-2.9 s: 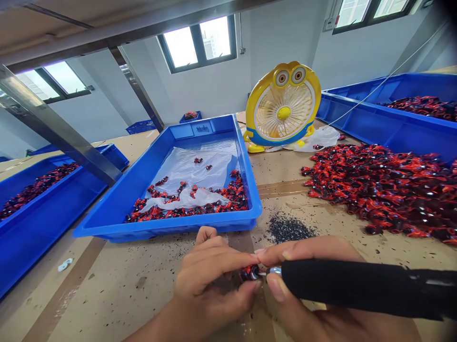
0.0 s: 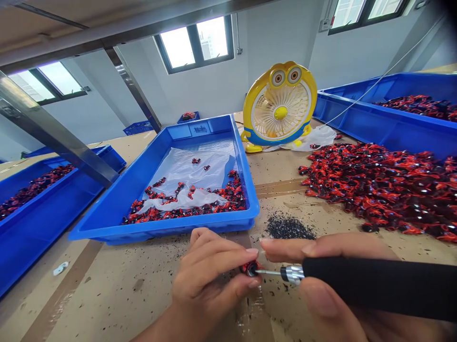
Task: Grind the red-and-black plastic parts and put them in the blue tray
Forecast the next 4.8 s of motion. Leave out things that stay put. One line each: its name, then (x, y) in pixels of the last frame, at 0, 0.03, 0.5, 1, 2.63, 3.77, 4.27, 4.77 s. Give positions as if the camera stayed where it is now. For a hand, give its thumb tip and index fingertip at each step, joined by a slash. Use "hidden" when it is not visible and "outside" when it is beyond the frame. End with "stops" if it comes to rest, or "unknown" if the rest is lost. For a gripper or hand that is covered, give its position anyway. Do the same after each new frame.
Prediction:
black handheld rotary grinder: hidden hidden hidden (405, 295) (366, 295) (411, 298) (433, 298) (429, 272)
red-and-black plastic part: (249, 269) (249, 269) (251, 270) (251, 267) (253, 269) (254, 269) (271, 250) hidden
left hand: (261, 274)/(262, 257) (261, 274)/(263, 258) (263, 276)/(263, 260) (264, 278)/(266, 257) (261, 269)/(259, 259) (265, 271)/(261, 261) (261, 248)/(275, 240) (328, 157)/(319, 151)

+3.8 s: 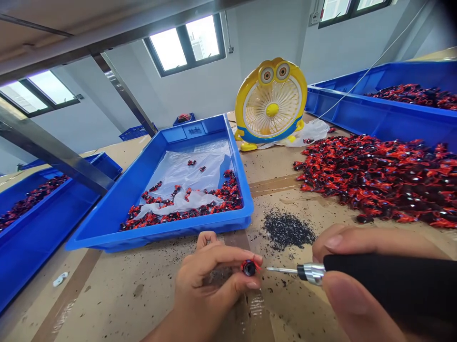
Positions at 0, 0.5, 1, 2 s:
black handheld rotary grinder: (393, 288) (412, 286) (409, 261) (405, 222)
red-and-black plastic part: (248, 268) (266, 248) hidden hidden
left hand: (259, 269)/(255, 260) (256, 246)/(269, 238) (319, 151)/(311, 147) (208, 195)/(207, 192)
right hand: (313, 266)/(324, 251) (324, 275)/(347, 259) unknown

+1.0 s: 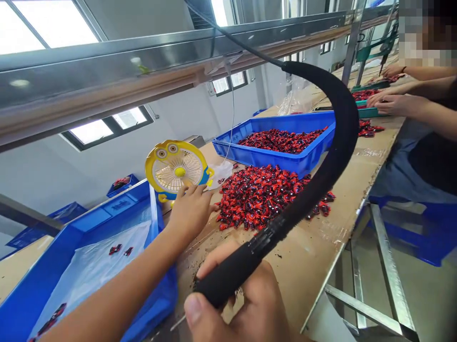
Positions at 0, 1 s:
black handheld rotary grinder: (199, 317) (210, 276)
left hand: (214, 203)/(211, 200) (136, 291)/(138, 285)

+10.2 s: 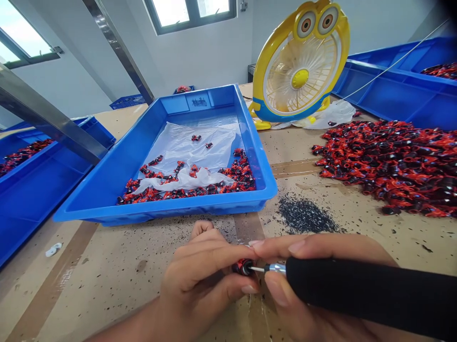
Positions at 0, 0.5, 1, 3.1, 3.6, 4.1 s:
black handheld rotary grinder: hidden hidden (404, 297) hidden hidden (376, 288)
red-and-black plastic part: (243, 267) (243, 269) (244, 274) (243, 255) (244, 252) (243, 251)
left hand: (259, 287)/(264, 261) (265, 293)/(267, 262) (268, 300)/(268, 266) (263, 263)/(251, 247) (259, 255)/(250, 245) (259, 257)/(250, 243)

